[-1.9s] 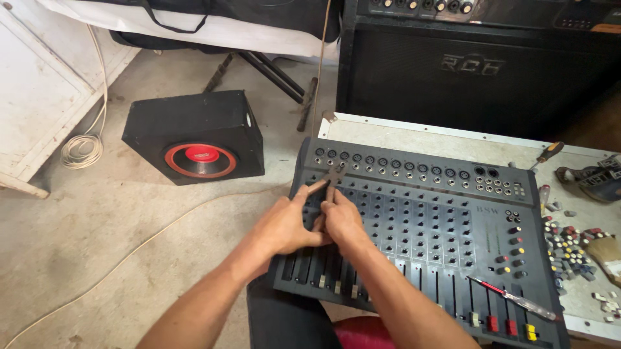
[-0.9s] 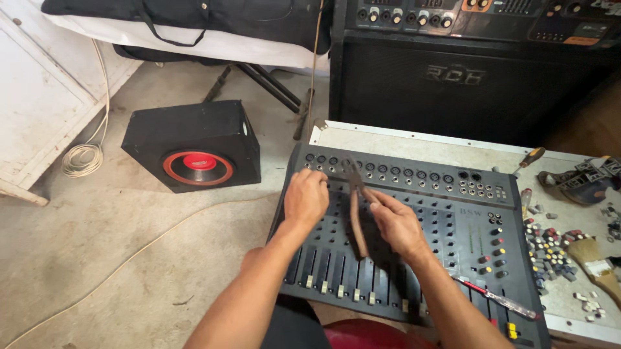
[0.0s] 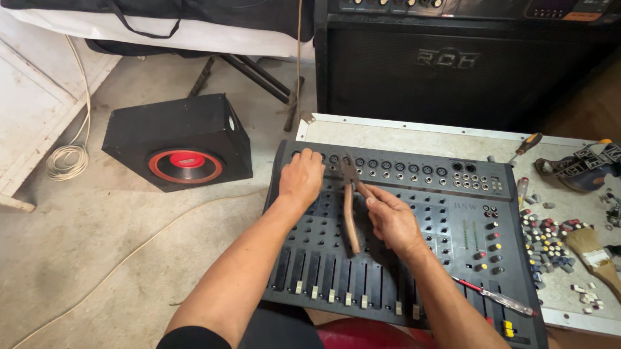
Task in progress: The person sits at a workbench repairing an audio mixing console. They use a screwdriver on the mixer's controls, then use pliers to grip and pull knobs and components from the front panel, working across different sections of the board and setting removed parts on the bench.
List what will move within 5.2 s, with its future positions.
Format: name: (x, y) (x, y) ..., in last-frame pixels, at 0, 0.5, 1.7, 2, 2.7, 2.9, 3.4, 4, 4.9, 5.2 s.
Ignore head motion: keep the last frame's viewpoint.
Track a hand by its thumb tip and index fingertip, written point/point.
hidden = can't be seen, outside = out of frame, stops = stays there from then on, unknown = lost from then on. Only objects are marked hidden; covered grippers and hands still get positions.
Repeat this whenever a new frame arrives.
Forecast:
rusty pliers with brown handles: (351, 190) (359, 187) (354, 198) (347, 204) (337, 202) (335, 197) (335, 195) (335, 194) (351, 195) (350, 192)
left hand: (323, 166)/(317, 164) (310, 166)/(317, 160) (345, 221)/(349, 227) (347, 221)/(354, 234) (324, 215)/(342, 196) (324, 211)/(343, 190) (327, 206)/(337, 210) (327, 200)/(360, 206) (354, 204)/(376, 206) (338, 199)/(356, 207)
right hand: (369, 200)/(360, 186) (377, 200)/(368, 187) (374, 217)/(364, 205) (362, 236)/(356, 230) (362, 253)/(343, 219) (360, 240)/(341, 215) (360, 227)/(341, 223) (358, 221)/(336, 209) (393, 208)/(365, 208) (395, 231)/(357, 204)

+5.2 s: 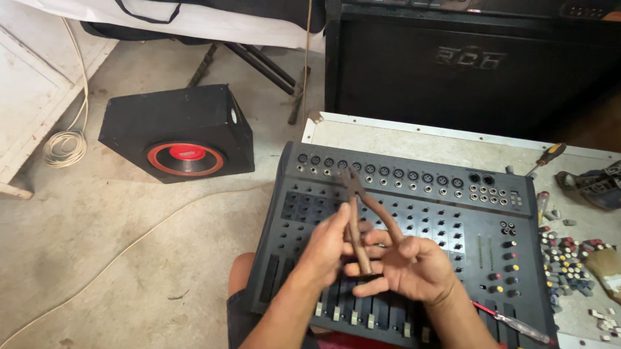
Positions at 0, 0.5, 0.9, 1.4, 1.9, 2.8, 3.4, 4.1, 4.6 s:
rusty pliers with brown handles: (358, 201) (383, 202) (381, 204) (383, 204) (359, 202) (330, 201) (322, 198) (317, 194) (322, 198)
left hand: (345, 205)/(363, 214) (340, 176)/(342, 169) (341, 174)/(339, 172) (337, 173)/(335, 168) (359, 197)/(357, 206) (333, 196)/(325, 207) (325, 193)/(319, 201) (320, 189)/(316, 193) (325, 193)/(319, 199)
right hand: (407, 248)/(367, 216) (396, 261)/(378, 241) (394, 261)/(378, 245) (392, 261)/(378, 246) (387, 261)/(352, 235) (325, 253)/(312, 220) (304, 254)/(301, 219) (285, 230)/(291, 212) (298, 233)/(302, 230)

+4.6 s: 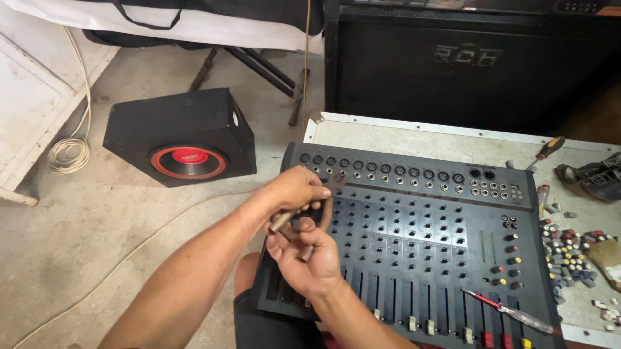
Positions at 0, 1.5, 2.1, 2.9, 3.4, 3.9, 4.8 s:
rusty pliers with brown handles: (325, 197) (397, 208) (395, 209) (398, 210) (390, 208) (374, 209) (350, 205)
left hand: (328, 192)/(321, 198) (337, 172)/(337, 170) (339, 163)/(333, 163) (334, 150)/(327, 158) (383, 222)/(378, 215) (364, 217)/(364, 208) (345, 203)/(341, 202)
right hand: (302, 231)/(306, 229) (403, 271)/(381, 249) (399, 270)/(383, 252) (400, 269)/(387, 250) (393, 272)/(384, 243) (380, 258)/(375, 206) (353, 244)/(345, 202)

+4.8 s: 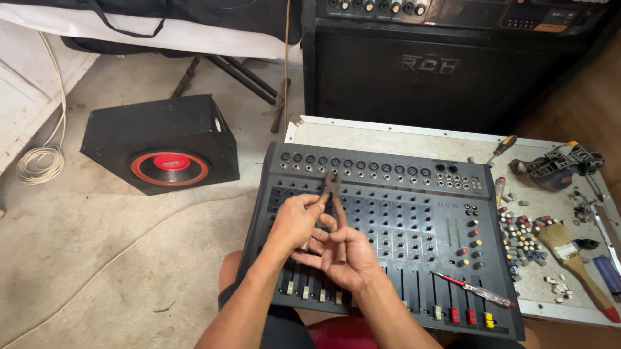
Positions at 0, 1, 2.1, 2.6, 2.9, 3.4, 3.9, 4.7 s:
rusty pliers with brown handles: (329, 201) (322, 196) (368, 213) (367, 216) (366, 215) (361, 212) (337, 204) (346, 201)
left hand: (325, 199)/(321, 199) (317, 197)/(314, 197) (332, 174)/(334, 168) (332, 174)/(331, 172) (330, 174)/(330, 171) (334, 170)/(329, 172) (330, 202)/(327, 204) (341, 198)/(335, 206)
right hand: (332, 236)/(325, 198) (318, 216)/(315, 210) (376, 257)/(359, 240) (374, 264)/(357, 246) (374, 264)/(357, 246) (368, 258)/(352, 239) (346, 242)/(328, 207) (373, 220)/(344, 199)

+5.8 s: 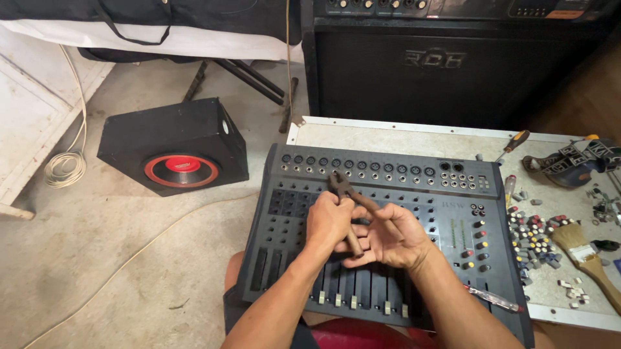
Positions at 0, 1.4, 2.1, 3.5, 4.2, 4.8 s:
rusty pliers with brown handles: (348, 201) (378, 214) (378, 214) (366, 215) (397, 157) (386, 150)
left hand: (348, 199)/(340, 205) (336, 174)/(336, 170) (317, 170)/(332, 166) (364, 199)/(364, 206) (394, 206)/(400, 202) (405, 210)/(412, 205)
right hand: (379, 211)/(346, 199) (372, 258)/(371, 244) (372, 259)/(372, 245) (378, 259)/(360, 238) (432, 160)/(425, 143) (411, 149)/(405, 133)

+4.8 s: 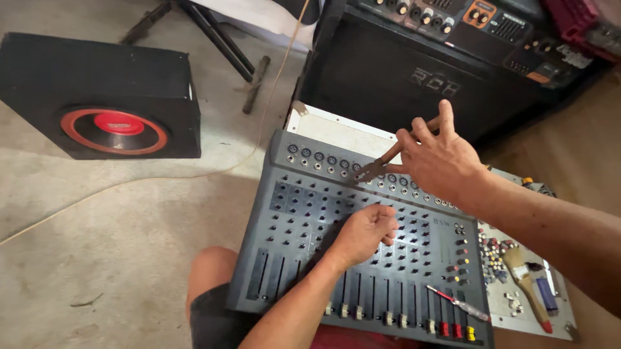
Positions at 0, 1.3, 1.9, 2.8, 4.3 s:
rusty pliers with brown handles: (391, 160) (382, 160) (383, 160) (400, 152) (383, 203)
left hand: (392, 220)/(395, 215) (396, 219)/(401, 216) (396, 219)/(402, 215) (394, 220)/(399, 215) (341, 173)/(339, 170)
right hand: (419, 164)/(413, 148) (407, 162)/(396, 160) (405, 161)/(391, 164) (432, 146)/(435, 136) (407, 225)/(403, 211)

